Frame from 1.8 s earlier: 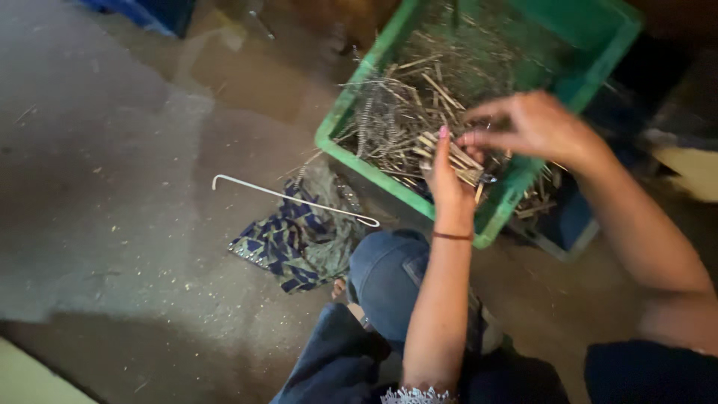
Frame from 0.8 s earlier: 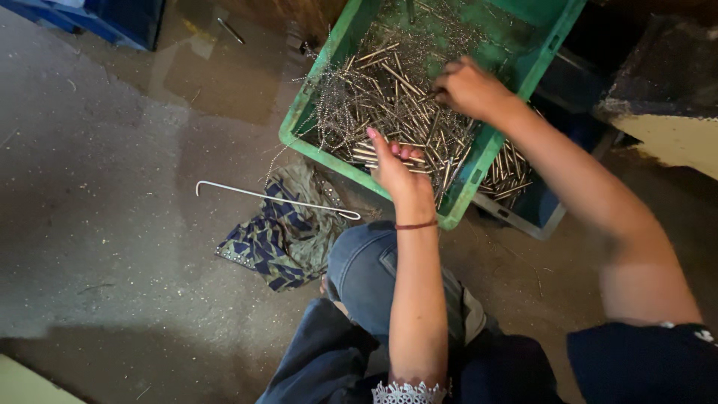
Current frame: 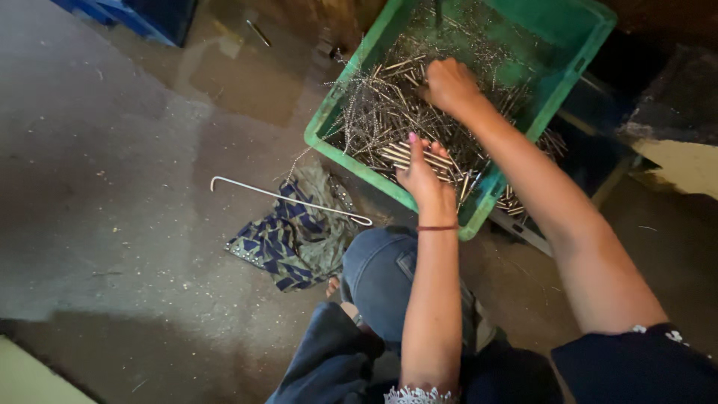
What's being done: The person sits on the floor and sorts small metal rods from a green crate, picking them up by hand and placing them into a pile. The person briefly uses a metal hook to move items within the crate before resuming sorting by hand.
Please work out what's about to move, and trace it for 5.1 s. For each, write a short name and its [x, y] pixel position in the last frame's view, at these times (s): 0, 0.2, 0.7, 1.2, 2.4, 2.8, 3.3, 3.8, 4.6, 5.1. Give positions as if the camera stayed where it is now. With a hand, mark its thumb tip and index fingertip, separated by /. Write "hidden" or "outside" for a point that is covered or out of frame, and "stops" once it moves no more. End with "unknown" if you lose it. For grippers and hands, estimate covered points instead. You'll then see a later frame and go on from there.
large bundle of metal rods: [420, 162] [422, 161] [428, 159] [418, 162] [430, 162] [441, 164] [433, 164] [438, 163] [448, 163] [434, 159]
left hand: [407, 125]/[414, 133] [405, 124]/[416, 129] [418, 115]/[425, 128] [401, 124]/[414, 136] [418, 127]/[423, 135] [430, 125]/[434, 136] [420, 127]/[426, 138] [426, 125]/[432, 136] [435, 122]/[440, 131] [436, 127]/[433, 127]
right hand: [410, 94]/[429, 86] [409, 95]/[427, 86] [427, 96]/[434, 92] [401, 107]/[421, 90] [431, 99]/[447, 85] [420, 93]/[440, 86] [428, 51]/[431, 57] [420, 104]/[440, 97] [444, 84]/[443, 93] [437, 93]/[440, 84]

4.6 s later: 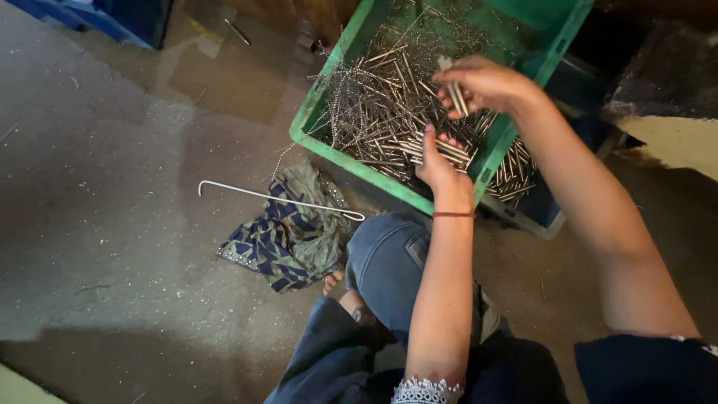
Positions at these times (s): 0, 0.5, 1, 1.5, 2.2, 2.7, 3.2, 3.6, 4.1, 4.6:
large bundle of metal rods: [438, 151] [423, 149] [423, 149] [418, 153] [421, 153] [418, 151] [410, 151] [416, 151] [413, 151] [428, 148]
left hand: [423, 111]/[427, 120] [424, 116]/[421, 116] [423, 113]/[418, 120] [415, 116]/[414, 123] [419, 111]/[416, 117] [414, 111]/[411, 115] [409, 115]/[405, 120] [415, 116]/[414, 115] [412, 116]/[411, 116] [431, 111]/[427, 115]

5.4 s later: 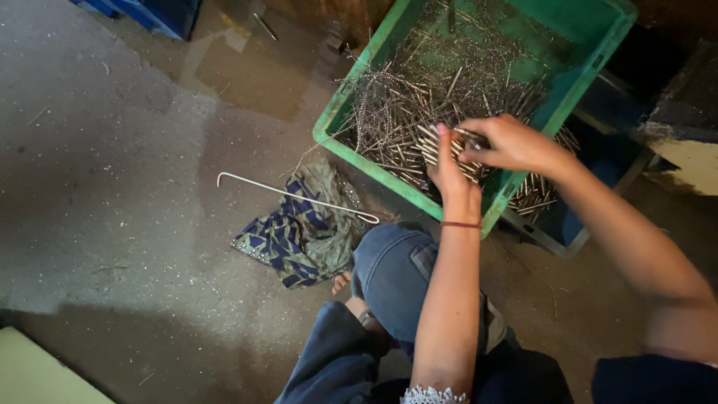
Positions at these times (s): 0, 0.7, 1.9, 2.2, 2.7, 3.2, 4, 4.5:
large bundle of metal rods: [450, 150] [452, 150] [454, 155] [468, 146] [431, 142] [419, 144] stops
left hand: [434, 113]/[450, 119] [448, 110]/[457, 114] [448, 113]/[446, 111] [477, 111]/[483, 110] [441, 119]/[431, 115] [428, 118]/[418, 117] stops
right hand: [462, 145]/[462, 133] [469, 130]/[461, 109] unknown

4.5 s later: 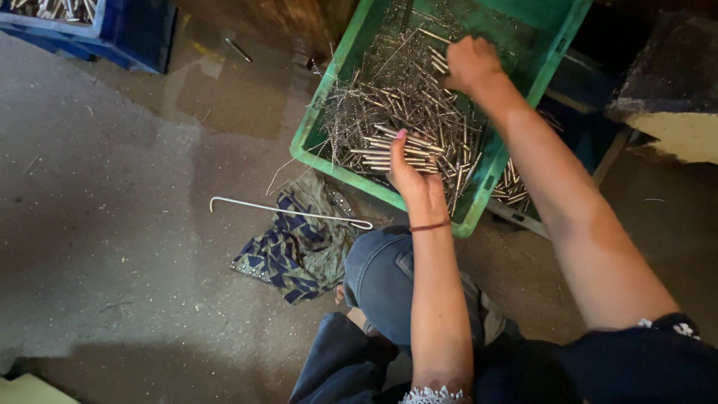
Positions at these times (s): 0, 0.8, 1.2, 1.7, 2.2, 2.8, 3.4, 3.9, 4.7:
large bundle of metal rods: [399, 150] [410, 151] [420, 150] [473, 144] [559, 165] hidden hidden hidden hidden
small bundle of metal rods: hidden hidden hidden hidden hidden hidden [430, 137] [427, 151] [444, 148]
left hand: [397, 122]/[394, 123] [411, 115]/[408, 118] [430, 115]/[418, 116] [499, 113]/[476, 101] [608, 139]/[588, 123] [467, 120]/[463, 108] [413, 118]/[411, 115] [410, 115]/[410, 118] [408, 110]/[435, 112]
right hand: [437, 87]/[453, 62] [448, 55]/[457, 52] [455, 58]/[446, 79] [481, 76]/[471, 83] [580, 118]/[544, 144] [554, 63]/[559, 62] [448, 105]/[442, 100] [439, 98]/[449, 78] [434, 74]/[437, 63]

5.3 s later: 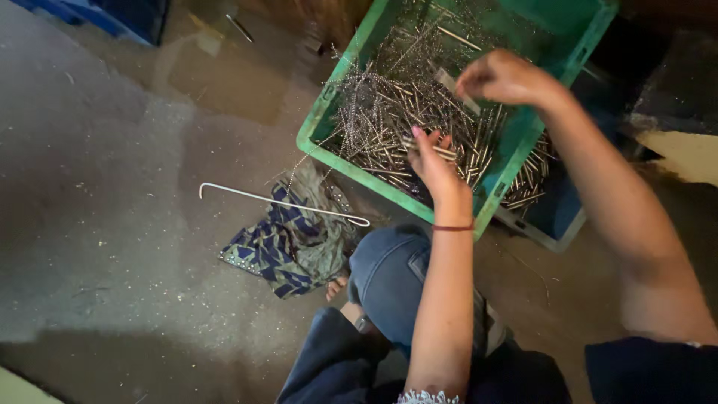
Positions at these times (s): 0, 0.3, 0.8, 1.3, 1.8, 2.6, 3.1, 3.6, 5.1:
small bundle of metal rods: [431, 148] [424, 150] [436, 149] [429, 152] [426, 150] [430, 151] [457, 148] [450, 150] hidden
left hand: [410, 119]/[415, 123] [401, 122]/[409, 122] [403, 122]/[420, 118] [396, 122]/[412, 121] [400, 127]/[412, 122] [388, 141]/[409, 121] [421, 128]/[445, 113] [416, 130]/[435, 115] [685, 1]/outside
right hand: [449, 89]/[439, 85] [465, 36]/[465, 28] [458, 58]/[461, 53] [435, 67]/[445, 55] [435, 95]/[418, 69] [427, 91]/[425, 72] [456, 99]/[463, 88] [452, 113]/[465, 97] [594, 78]/[563, 31]

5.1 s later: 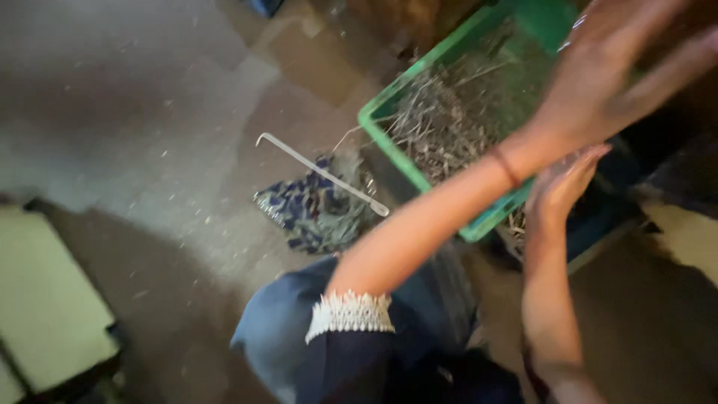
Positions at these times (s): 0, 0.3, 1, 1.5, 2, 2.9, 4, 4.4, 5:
long white metal hook: [323, 173] [323, 173] [323, 171] [322, 175] [230, 97] [488, 190] [603, 157] [587, 130] [497, 159]
tangle of curly metal shavings: [424, 110] [424, 110] [424, 110] [424, 110] [424, 110] [424, 110] [457, 93] [449, 103] [432, 94]
left hand: [680, 79]/[664, 6] [377, 123]/[368, 102] [321, 160]/[324, 145] [317, 156]/[326, 146] [243, 108]/[243, 103] [380, 40]/[401, 37] [326, 56]/[339, 56] [330, 90]/[341, 81] [293, 147]/[299, 141]
right hand: [613, 134]/[600, 94] [621, 99]/[630, 58] [484, 145]/[505, 113] [477, 166]/[493, 140] [446, 169]/[463, 136] [575, 274]/[565, 237] outside/[662, 147] outside/[695, 132] [576, 224]/[575, 211]

